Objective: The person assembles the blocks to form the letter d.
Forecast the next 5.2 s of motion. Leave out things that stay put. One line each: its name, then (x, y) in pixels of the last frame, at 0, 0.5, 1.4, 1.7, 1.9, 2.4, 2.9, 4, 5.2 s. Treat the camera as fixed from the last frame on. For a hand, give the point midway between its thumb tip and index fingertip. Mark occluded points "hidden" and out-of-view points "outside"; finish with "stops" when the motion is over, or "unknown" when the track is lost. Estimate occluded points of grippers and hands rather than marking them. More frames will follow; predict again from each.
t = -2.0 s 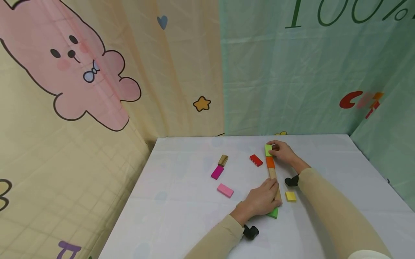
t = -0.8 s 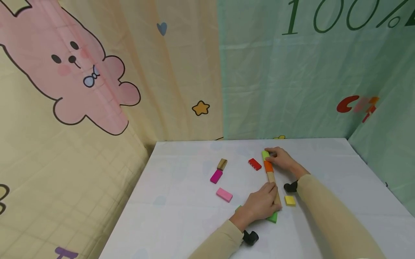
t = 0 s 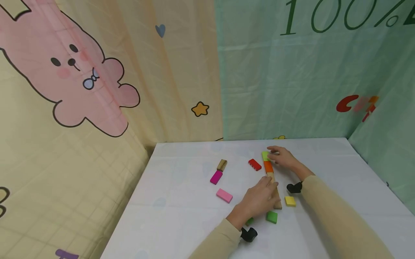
left hand: (279, 193) (266, 178) (254, 166) (255, 166) (255, 166) (257, 167) (257, 167) (255, 169) (258, 167)
right hand: (267, 153) (271, 154) (275, 169) (275, 176) (273, 182) (273, 191) stops

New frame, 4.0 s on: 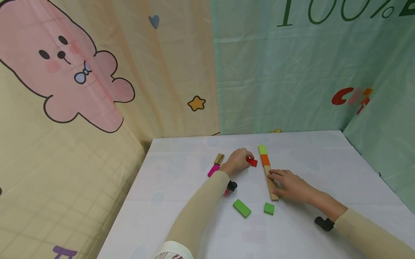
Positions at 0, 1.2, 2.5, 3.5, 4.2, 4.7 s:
left hand: (252, 163) (255, 161) (256, 160) (249, 153) (235, 154) (223, 155)

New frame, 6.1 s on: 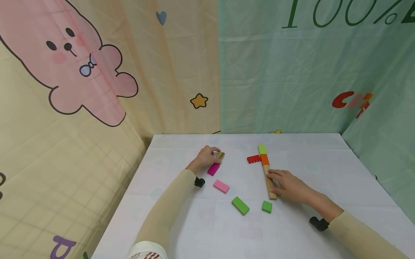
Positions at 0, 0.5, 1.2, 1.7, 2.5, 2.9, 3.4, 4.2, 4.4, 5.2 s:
small tan brick: (220, 157) (222, 156) (224, 153) (231, 153) (240, 159) (242, 161) (243, 164) stops
left hand: (220, 157) (222, 156) (222, 153) (231, 153) (240, 159) (241, 161) (242, 162) stops

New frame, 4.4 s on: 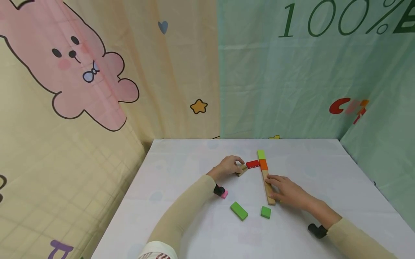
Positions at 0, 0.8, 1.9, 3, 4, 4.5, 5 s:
left hand: (242, 168) (243, 168) (231, 157) (215, 160) (212, 172) stops

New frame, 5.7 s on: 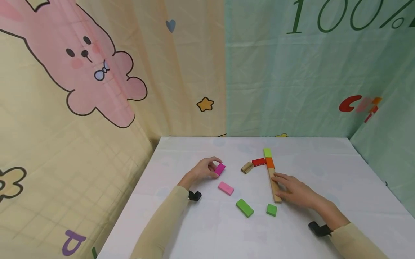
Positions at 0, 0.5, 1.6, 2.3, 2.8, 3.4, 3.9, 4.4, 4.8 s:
magenta block: (220, 170) (220, 170) (229, 172) (237, 174) (240, 175) stops
left hand: (219, 170) (220, 169) (229, 170) (237, 173) (240, 174) stops

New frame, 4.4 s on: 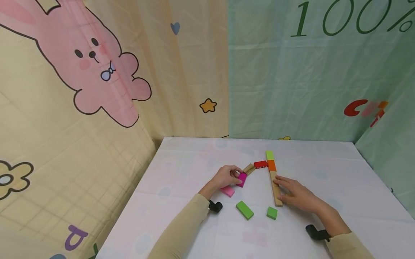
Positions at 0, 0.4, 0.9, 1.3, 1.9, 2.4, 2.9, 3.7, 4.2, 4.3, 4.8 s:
left hand: (241, 178) (241, 178) (240, 178) (237, 176) (231, 178) (230, 184) (230, 188) (230, 192) stops

